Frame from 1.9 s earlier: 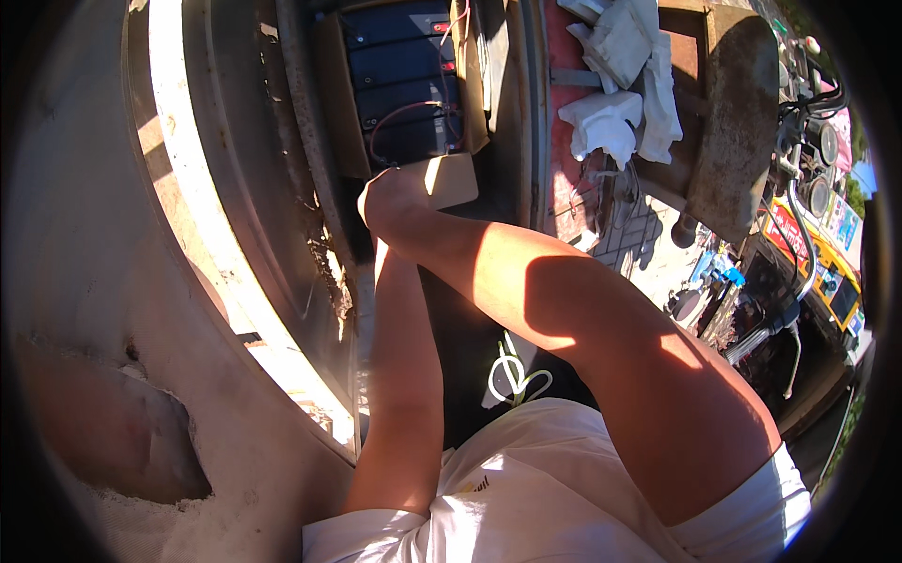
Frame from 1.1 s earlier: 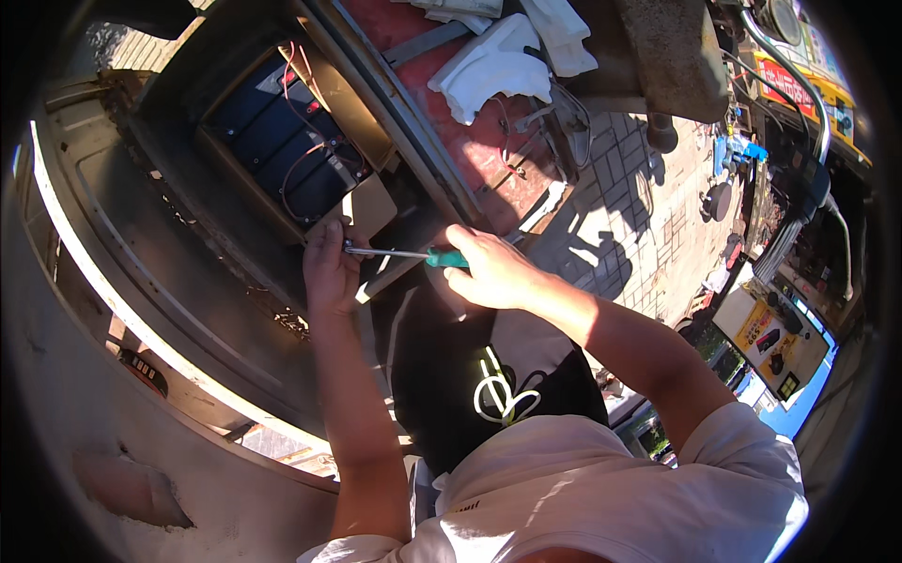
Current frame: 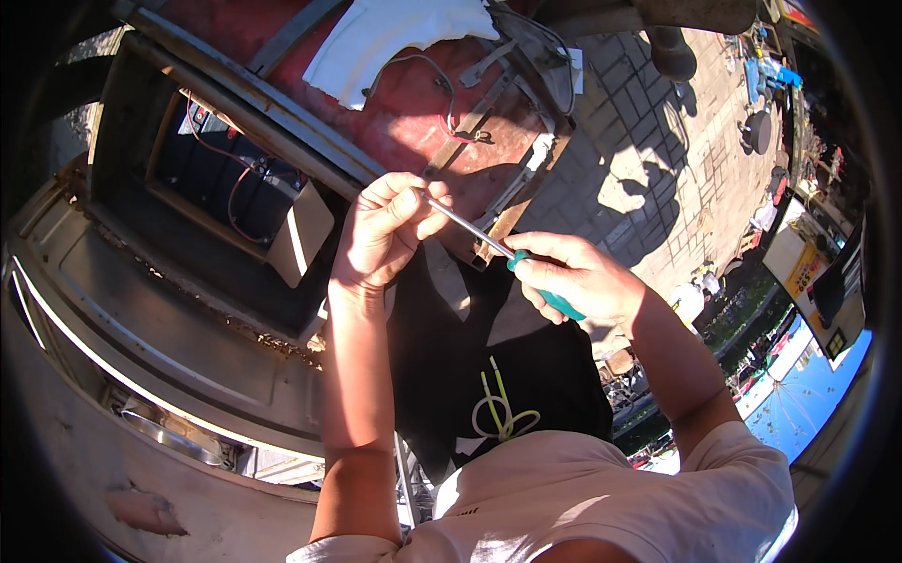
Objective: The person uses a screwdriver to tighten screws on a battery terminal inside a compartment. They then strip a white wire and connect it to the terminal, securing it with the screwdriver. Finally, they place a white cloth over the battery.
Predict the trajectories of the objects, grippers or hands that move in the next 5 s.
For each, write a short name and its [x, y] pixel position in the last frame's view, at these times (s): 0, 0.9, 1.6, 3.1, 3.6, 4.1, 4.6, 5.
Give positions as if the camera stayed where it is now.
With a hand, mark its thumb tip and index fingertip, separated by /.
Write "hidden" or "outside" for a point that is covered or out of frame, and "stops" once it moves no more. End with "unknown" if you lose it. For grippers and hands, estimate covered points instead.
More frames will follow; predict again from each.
green-handled screwdriver: [516, 259] [542, 257] [543, 233] [541, 273] [553, 321] [585, 330] [674, 372] [690, 414]
short white wire: [416, 56] [416, 56] [416, 56] [470, 59] [482, 67] [522, 94] [700, 382] [722, 413]
small metal screw: [426, 197] [481, 153] [509, 137] [525, 182] [552, 239] [586, 263] [724, 321] [748, 378]
left hand: [405, 192]/[415, 178] [429, 142]/[431, 143] [458, 154]/[456, 140] [449, 96]/[436, 105] [455, 85]/[435, 85] [471, 126]/[469, 144] [647, 432]/[631, 430] [689, 439]/[677, 442]
right hand: [520, 262]/[498, 244] [504, 194]/[489, 156] [525, 178]/[513, 142] [534, 221]/[527, 187] [553, 274]/[553, 241] [588, 294]/[586, 261] [708, 349]/[719, 314] [725, 400]/[744, 370]

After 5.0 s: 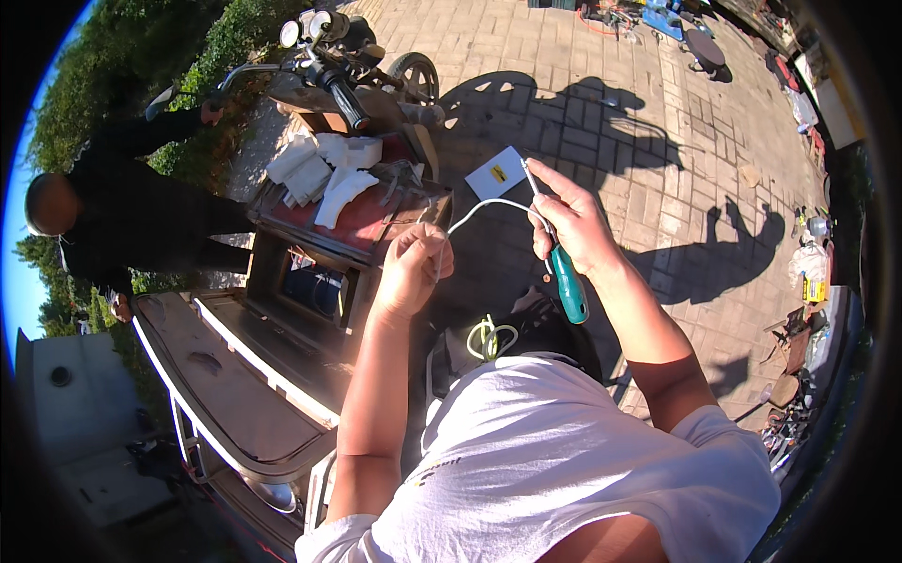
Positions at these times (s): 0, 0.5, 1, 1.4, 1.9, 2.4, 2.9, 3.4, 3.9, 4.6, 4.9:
green-handled screwdriver: [557, 255] [583, 277] [610, 292] [606, 310] [572, 234] [533, 223] [510, 180] [519, 139] [534, 191] [514, 196] [512, 200]
short white wire: [493, 201] [519, 196] [518, 245] [511, 260] [512, 275] [501, 257] [490, 219] [485, 180] [520, 94] [495, 116] [492, 121]
small metal screw: [524, 162] [561, 160] [595, 167] [595, 189] [567, 224] [529, 216] [508, 176] [518, 133] [576, 111] [551, 115] [546, 119]
left hand: [436, 236]/[436, 247] [457, 225]/[471, 232] [433, 260]/[439, 253] [427, 270]/[426, 253] [441, 259]/[460, 260] [457, 240]/[469, 250] [468, 211]/[468, 226] [458, 168]/[469, 176] [511, 198]/[514, 191] [493, 205]/[497, 191] [494, 209]/[486, 204]
right hand: [538, 198]/[528, 165] [571, 213]/[565, 165] [598, 226]/[597, 171] [597, 246]/[597, 194] [581, 255]/[575, 225] [549, 243]/[533, 211] [532, 201]/[506, 164] [526, 166]/[526, 130] [556, 137]/[582, 118] [527, 143]/[554, 120] [524, 146]/[551, 126]

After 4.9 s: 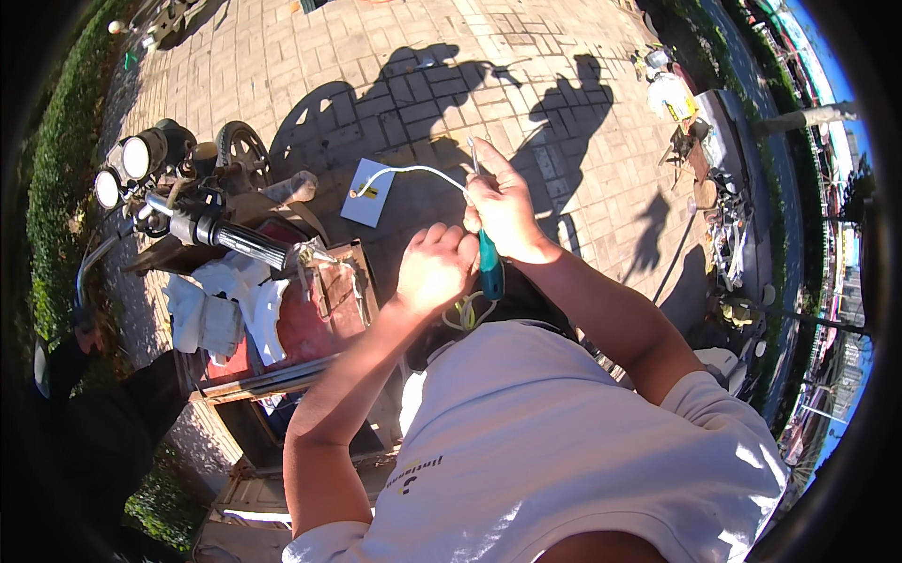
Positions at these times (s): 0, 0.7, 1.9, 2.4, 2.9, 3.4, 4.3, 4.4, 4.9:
green-handled screwdriver: [485, 238] [496, 219] [599, 130] [614, 169] [604, 220] [618, 273] [645, 235] [643, 221] [561, 202]
short white wire: [411, 169] [446, 153] [546, 126] [574, 91] [586, 163] [618, 233] [637, 177] [621, 157] [485, 199]
small metal screw: [471, 141] [488, 139] [588, 103] [623, 95] [617, 168] [639, 242] [659, 197] [647, 175] [501, 159]
left hand: [470, 255]/[463, 255] [484, 229]/[479, 231] [494, 96]/[499, 118] [505, 133]/[516, 127] [452, 206]/[453, 205] [514, 181]/[516, 182] [565, 131]/[566, 141] [561, 139]/[557, 148] [469, 249]/[465, 258]
right hand: [469, 181]/[473, 144] [485, 171]/[488, 143] [593, 134]/[595, 101] [617, 124]/[621, 100] [612, 183]/[617, 169] [629, 252]/[637, 242] [655, 208]/[654, 198] [648, 187]/[642, 177] [526, 176]/[502, 160]

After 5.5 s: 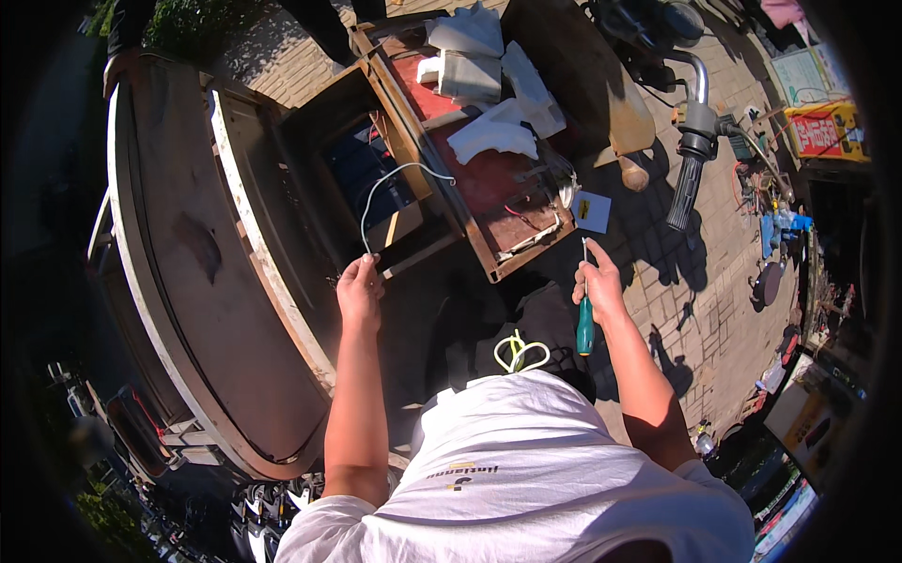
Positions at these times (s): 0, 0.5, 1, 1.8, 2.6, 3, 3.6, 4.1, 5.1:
green-handled screwdriver: [585, 303] [434, 199] [408, 196] [417, 177] [428, 164] [432, 162] [435, 159] [421, 143] [389, 148]
short white wire: [390, 173] [344, 186] [362, 173] [361, 167] [360, 170] [361, 167] [362, 170] [360, 172] [334, 169]
left hand: [372, 257]/[382, 262] [355, 236]/[362, 237] [360, 223]/[366, 224] [362, 219]/[369, 221] [360, 217]/[366, 218] [361, 216]/[367, 216] [361, 218]/[366, 218] [362, 216]/[365, 222] [380, 144]/[387, 138]
right hand: [580, 263]/[584, 239] [406, 178]/[402, 167] [387, 174]/[383, 166] [396, 165]/[390, 168] [399, 161]/[395, 167] [400, 158]/[395, 164] [401, 160]/[399, 166] [406, 160]/[407, 163] [383, 152]/[370, 146]

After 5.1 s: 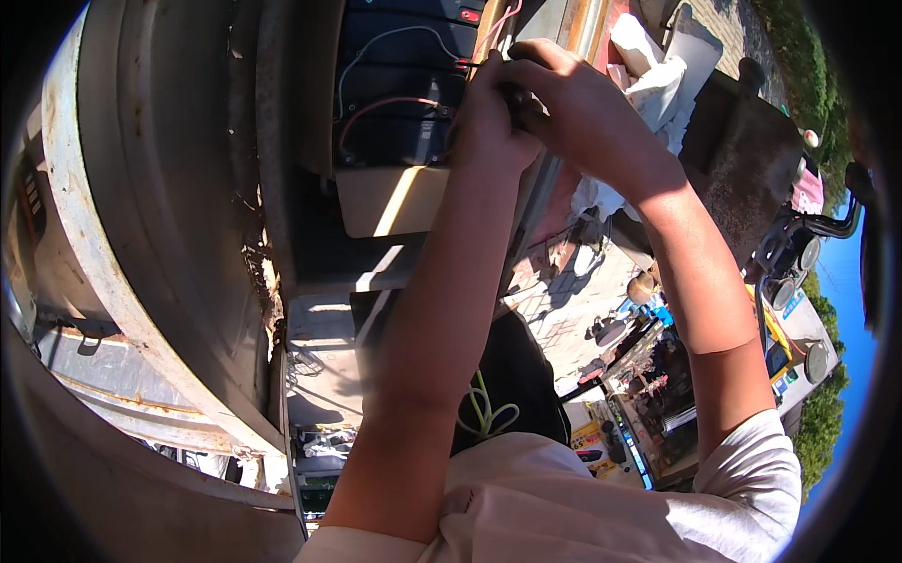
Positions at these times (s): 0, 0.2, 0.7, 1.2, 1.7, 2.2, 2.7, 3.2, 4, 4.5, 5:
green-handled screwdriver: [516, 94] [494, 64] [493, 72] [504, 71] [496, 71] [482, 70] [495, 67] [499, 67] [495, 69] [497, 67] [483, 65]
short white wire: [381, 35] [382, 33] [362, 50] [359, 58] [357, 62] [357, 65] [355, 67] [356, 63] [358, 56] [358, 51] [427, 22]
left hand: [488, 53]/[514, 63] [458, 51]/[463, 62] [444, 34]/[434, 41] [443, 32]/[432, 41] [445, 30]/[434, 39] [444, 28]/[434, 40] [445, 29]/[434, 37] [446, 31]/[438, 31] [445, 36]/[442, 26] [444, 37]/[441, 25] [412, 35]/[403, 32]
right hand: [515, 104]/[502, 70] [511, 80]/[505, 62] [508, 94]/[510, 67] [514, 87]/[528, 68] [500, 79]/[512, 55] [491, 88]/[491, 63] [502, 75]/[512, 54] [507, 79]/[504, 55] [510, 78]/[508, 58] [503, 81]/[516, 66] [509, 86]/[510, 78]

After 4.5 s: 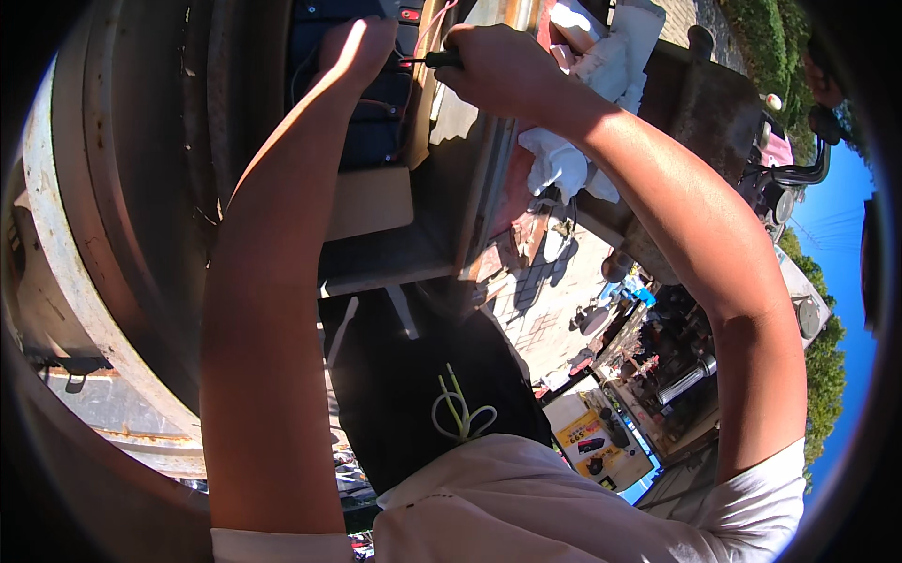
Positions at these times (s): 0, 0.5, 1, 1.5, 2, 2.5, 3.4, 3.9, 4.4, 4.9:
green-handled screwdriver: [435, 59] [422, 60] [435, 94] [424, 173] [421, 170] [407, 175] [418, 163] [391, 175] [375, 163] [372, 149]
short white wire: [303, 62] [365, 25] [341, 28] [341, 28] [341, 28] [341, 28] [325, 35] [328, 38] [319, 45] [320, 51]
small metal screw: hidden hidden [322, 168] [317, 150] [322, 156] [323, 138] [337, 105] [328, 130] [314, 120] [325, 116]
left hand: [387, 41]/[384, 29] [355, 41]/[347, 40] [306, 144]/[322, 136] [306, 150]/[320, 135] [309, 152]/[327, 148] [306, 137]/[324, 129] [303, 71]/[277, 73] [304, 61]/[289, 80] [304, 57]/[288, 70] [312, 60]/[297, 76]
right hand: [442, 72]/[454, 56] [449, 76]/[450, 69] [445, 116]/[439, 88] [458, 206]/[439, 166] [452, 197]/[433, 161] [432, 204]/[418, 171] [438, 192]/[430, 158] [409, 203]/[397, 170] [394, 188]/[384, 160] [396, 177]/[383, 140]

